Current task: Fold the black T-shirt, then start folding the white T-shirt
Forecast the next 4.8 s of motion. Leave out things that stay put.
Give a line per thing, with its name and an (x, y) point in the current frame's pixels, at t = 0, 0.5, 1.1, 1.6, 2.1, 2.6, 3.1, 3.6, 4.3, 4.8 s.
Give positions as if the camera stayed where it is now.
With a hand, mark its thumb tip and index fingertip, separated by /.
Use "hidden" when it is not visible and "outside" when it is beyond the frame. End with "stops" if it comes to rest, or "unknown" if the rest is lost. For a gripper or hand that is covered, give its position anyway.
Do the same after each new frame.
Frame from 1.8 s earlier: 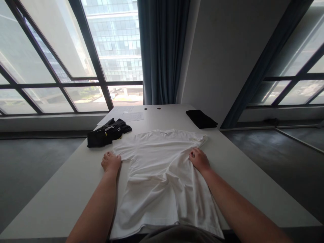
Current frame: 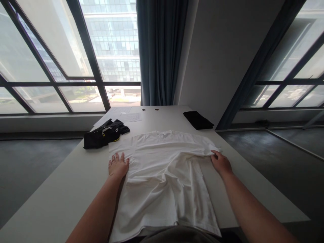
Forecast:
white T-shirt: (162, 175) (161, 176) (161, 176) (161, 174) (164, 172) (165, 172) (164, 169) stops
left hand: (127, 159)/(122, 154) (120, 173)/(116, 166) (120, 172)/(116, 165) (131, 154)/(130, 152) (143, 141)/(141, 137) (144, 139)/(141, 135) (145, 138)/(142, 135) (153, 136)/(152, 132) (158, 134)/(153, 130) (152, 133)/(149, 129)
right hand: (212, 155)/(211, 151) (208, 153)/(204, 149) (214, 149)/(213, 147) (189, 142)/(190, 143) (186, 140)/(188, 137) (192, 138)/(194, 135) (172, 133)/(173, 133) (166, 133)/(168, 130) (166, 132)/(169, 129) (168, 132)/(170, 128)

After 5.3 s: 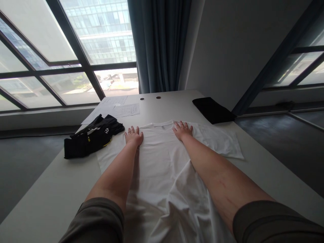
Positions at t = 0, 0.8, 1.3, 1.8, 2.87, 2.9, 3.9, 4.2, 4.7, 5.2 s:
left hand: (142, 132)/(138, 127) (148, 134)/(146, 128) (144, 134)/(144, 130) (144, 133)/(142, 128) (140, 133)/(134, 130) (140, 133)/(134, 130) (140, 133)/(132, 132) (140, 133)/(134, 130) (150, 135)/(150, 130) (149, 134)/(147, 129)
right hand: (173, 128)/(176, 122) (175, 127)/(180, 122) (184, 128)/(185, 125) (184, 128)/(187, 122) (183, 126)/(186, 122) (183, 126)/(186, 122) (186, 126)/(193, 122) (184, 129)/(184, 121) stops

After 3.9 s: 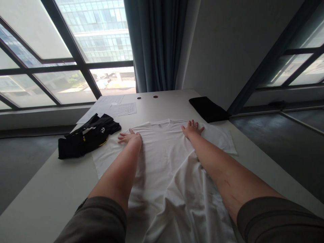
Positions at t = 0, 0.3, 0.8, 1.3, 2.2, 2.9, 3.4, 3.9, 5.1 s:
left hand: (137, 132)/(129, 131) (136, 133)/(130, 130) (146, 134)/(146, 129) (145, 134)/(143, 128) (148, 133)/(143, 127) (141, 133)/(138, 128) stops
right hand: (182, 125)/(189, 121) (180, 128)/(180, 120) (180, 127)/(180, 123) (181, 127)/(181, 123) (177, 126)/(180, 121) (182, 126)/(183, 125) (182, 125)/(186, 122) (190, 125)/(194, 121) (211, 134)/(213, 129)

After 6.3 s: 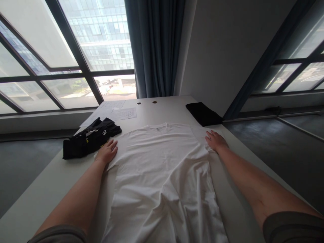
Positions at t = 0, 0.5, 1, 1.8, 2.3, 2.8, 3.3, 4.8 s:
white T-shirt: (165, 174) (164, 175) (164, 174) (166, 176) (163, 179) (165, 184) (167, 195) (163, 181)
left hand: (116, 147)/(117, 142) (103, 156)/(102, 149) (100, 156)/(99, 151) (96, 156)/(97, 152) (128, 188)/(135, 178) (125, 220)/(130, 207) (115, 231)/(114, 234) (101, 173)/(93, 167)
right hand: (206, 136)/(207, 132) (206, 136)/(207, 132) (206, 136)/(207, 132) (207, 136)/(208, 133) (194, 184)/(186, 176) (215, 203)/(214, 204) (215, 206)/(226, 219) (134, 144)/(139, 135)

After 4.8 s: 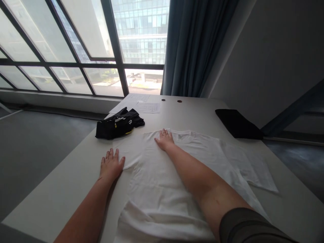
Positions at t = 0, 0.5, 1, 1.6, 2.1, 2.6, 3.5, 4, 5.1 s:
white T-shirt: (178, 182) (179, 181) (179, 182) (182, 185) (188, 187) (186, 184) (182, 182) (186, 183) (191, 188)
left hand: (122, 158)/(117, 150) (122, 155)/(118, 148) (120, 154)/(118, 148) (120, 148)/(116, 147) (135, 146)/(131, 135) unknown
right hand: (154, 138)/(160, 131) (156, 136)/(160, 130) (192, 165)/(187, 158) (197, 182)/(190, 170) stops

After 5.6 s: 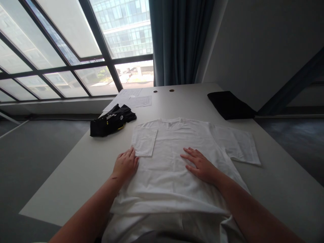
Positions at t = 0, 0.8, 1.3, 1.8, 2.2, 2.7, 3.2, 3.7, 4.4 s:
left hand: (137, 157)/(136, 151) (151, 130)/(145, 125) (152, 141)/(149, 134) (149, 134)/(144, 128) (148, 154)/(148, 145) (134, 165)/(133, 155) (127, 168)/(128, 163) (126, 165)/(124, 165) (126, 165)/(125, 164)
right hand: (187, 166)/(180, 156) (187, 166)/(180, 157) (187, 166)/(180, 157) (187, 166)/(180, 157) (187, 166)/(181, 157) (187, 166)/(180, 157) (191, 160)/(185, 154) (247, 148)/(256, 149) (250, 143)/(246, 139)

